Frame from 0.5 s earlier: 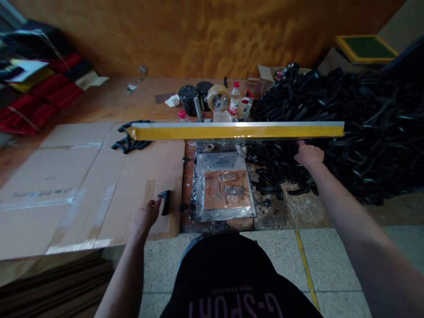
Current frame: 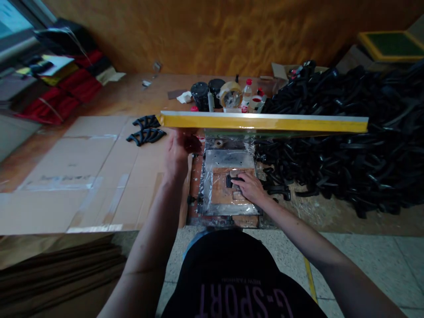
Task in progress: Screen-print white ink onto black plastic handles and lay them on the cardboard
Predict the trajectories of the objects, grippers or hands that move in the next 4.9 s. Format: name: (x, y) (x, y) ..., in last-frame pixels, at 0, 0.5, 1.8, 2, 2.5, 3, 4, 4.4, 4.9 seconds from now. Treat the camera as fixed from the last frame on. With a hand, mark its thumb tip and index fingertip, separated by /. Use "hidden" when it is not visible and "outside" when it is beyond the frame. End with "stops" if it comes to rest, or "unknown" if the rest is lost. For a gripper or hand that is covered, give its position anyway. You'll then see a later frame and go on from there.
aluminium screen-printing frame with green mesh: (255, 126) (235, 181) (241, 173) (255, 128) (243, 127) (243, 127) (236, 181) stops
small clear squeegee: (234, 112) (234, 112) (234, 112) (234, 112) (234, 112) (234, 112) (234, 112) (231, 171) (232, 186)
black plastic handle: (236, 181) hidden hidden (234, 181) (216, 190) (165, 194) (163, 198) stops
left hand: (178, 129)/(192, 135) (205, 188)/(202, 178) (191, 163)/(199, 163) (183, 132)/(197, 132) (219, 190)/(225, 196) (172, 198)/(168, 203) (202, 185)/(201, 178) (206, 189)/(204, 182) (206, 188)/(204, 182)
right hand: (237, 184)/(231, 183) (250, 155)/(250, 141) (260, 127)/(261, 116) (271, 145)/(272, 146) (229, 191)/(232, 192) (304, 164)/(299, 164) (262, 157)/(261, 149) (235, 174)/(233, 175) (241, 186)/(235, 188)

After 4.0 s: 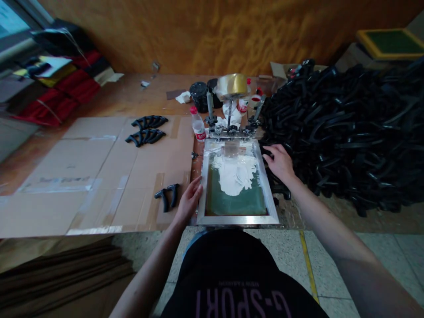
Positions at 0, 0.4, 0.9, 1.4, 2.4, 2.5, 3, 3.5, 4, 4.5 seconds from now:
aluminium screen-printing frame with green mesh: (236, 181) (233, 180) (234, 181) (238, 180) (253, 127) stops
small clear squeegee: (231, 151) (231, 172) (232, 186) (227, 139) stops
black plastic handle: hidden hidden hidden hidden (235, 178) (231, 179) (230, 185) (223, 186) (153, 201) (153, 204)
left hand: (201, 185)/(201, 178) (206, 190)/(203, 183) (205, 189)/(204, 183) (197, 175)/(201, 173) (223, 183)/(229, 186) (230, 189)/(233, 187) (233, 190)/(237, 191) (228, 191)/(231, 193) (160, 198)/(165, 207) (158, 202)/(155, 211)
right hand: (262, 157)/(260, 148) (235, 174)/(232, 175) (241, 186)/(235, 188) (243, 138)/(243, 124) (239, 180)/(242, 181) (237, 181)/(238, 183) (232, 196)/(235, 196) (224, 200)/(226, 197) (222, 198)/(221, 194) (227, 198)/(224, 195)

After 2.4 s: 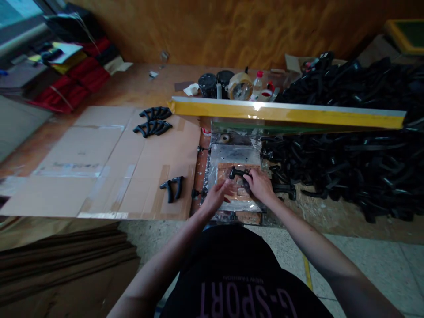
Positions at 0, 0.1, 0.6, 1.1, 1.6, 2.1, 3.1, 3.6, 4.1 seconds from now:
black plastic handle: (240, 174) (237, 175) (236, 181) (229, 182) (158, 191) (158, 194) stops
left hand: (230, 178)/(234, 182) (236, 185)/(238, 183) (239, 186)/(242, 187) (234, 187)/(236, 189) (165, 189)/(169, 198) (163, 193)/(159, 201) unknown
right hand: (245, 176)/(247, 177) (243, 178)/(244, 179) (237, 191)/(241, 192) (229, 195)/(231, 192) (227, 193)/(226, 189) (232, 194)/(229, 191) unknown

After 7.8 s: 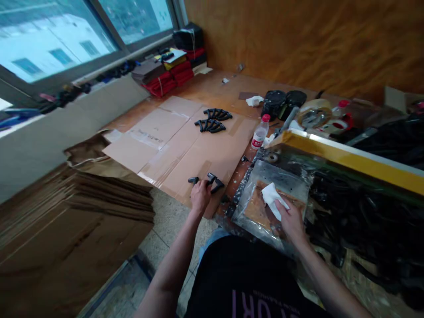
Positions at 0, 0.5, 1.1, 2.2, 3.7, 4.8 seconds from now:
black plastic handle: (209, 180) (238, 209) (240, 211) (240, 211) hidden hidden
black plastic handle: (194, 182) (194, 182) (194, 182) (194, 182) (194, 182) (237, 213)
white wiping tissue: (273, 199) (246, 206) (249, 211) (251, 210) (315, 211) (245, 209)
left hand: (212, 187)/(211, 184) (242, 217)/(244, 219) (240, 218)/(244, 220) (244, 217)/(244, 217) (223, 186)/(221, 181) (241, 223)/(242, 219)
right hand: (273, 200)/(271, 194) (254, 216)/(243, 204) (257, 222)/(245, 210) (249, 207)/(255, 208) (316, 209)/(315, 206) (254, 222)/(243, 211)

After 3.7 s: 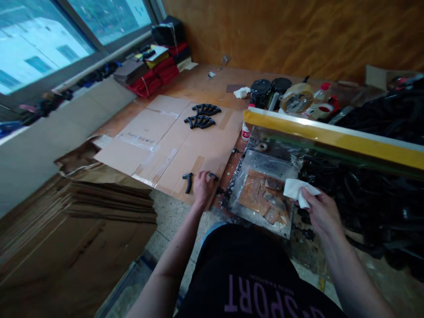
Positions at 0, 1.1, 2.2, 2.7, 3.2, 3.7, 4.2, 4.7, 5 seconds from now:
black plastic handle: (189, 182) (232, 203) (243, 205) (245, 207) (248, 203) (246, 212) (254, 211) (260, 211) (268, 215)
white wiping tissue: (299, 191) (238, 198) (256, 202) (252, 198) (271, 193) (254, 205) (262, 197) (275, 192) (269, 194)
left hand: (215, 178)/(213, 174) (235, 211)/(236, 207) (239, 211)/(239, 206) (245, 213)/(244, 209) (244, 211)/(243, 206) (248, 215)/(247, 214) (250, 216)/(249, 211) (255, 216)/(254, 211) (261, 220)/(262, 214)
right hand: (299, 188)/(299, 186) (246, 208)/(235, 200) (257, 199)/(256, 198) (249, 203)/(251, 203) (269, 188)/(270, 187) (255, 198)/(255, 203) (266, 192)/(264, 197) (276, 193)/(270, 200) (271, 194)/(268, 196)

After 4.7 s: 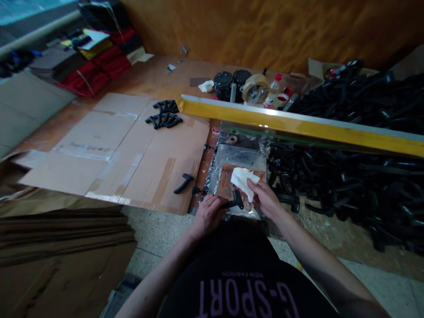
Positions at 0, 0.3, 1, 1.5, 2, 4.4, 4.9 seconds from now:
black plastic handle: (233, 202) (241, 204) (261, 212) (283, 210) hidden hidden hidden
white wiping tissue: (244, 181) (241, 184) (266, 199) (312, 190) (312, 185) hidden hidden
left hand: (229, 208)/(228, 204) (235, 210)/(236, 204) (260, 216)/(261, 211) (281, 214)/(280, 208) (269, 184)/(272, 177) unknown
right hand: (244, 182)/(241, 189) (242, 184)/(240, 186) (270, 202)/(266, 199) (313, 190)/(308, 188) (316, 186)/(310, 185) unknown

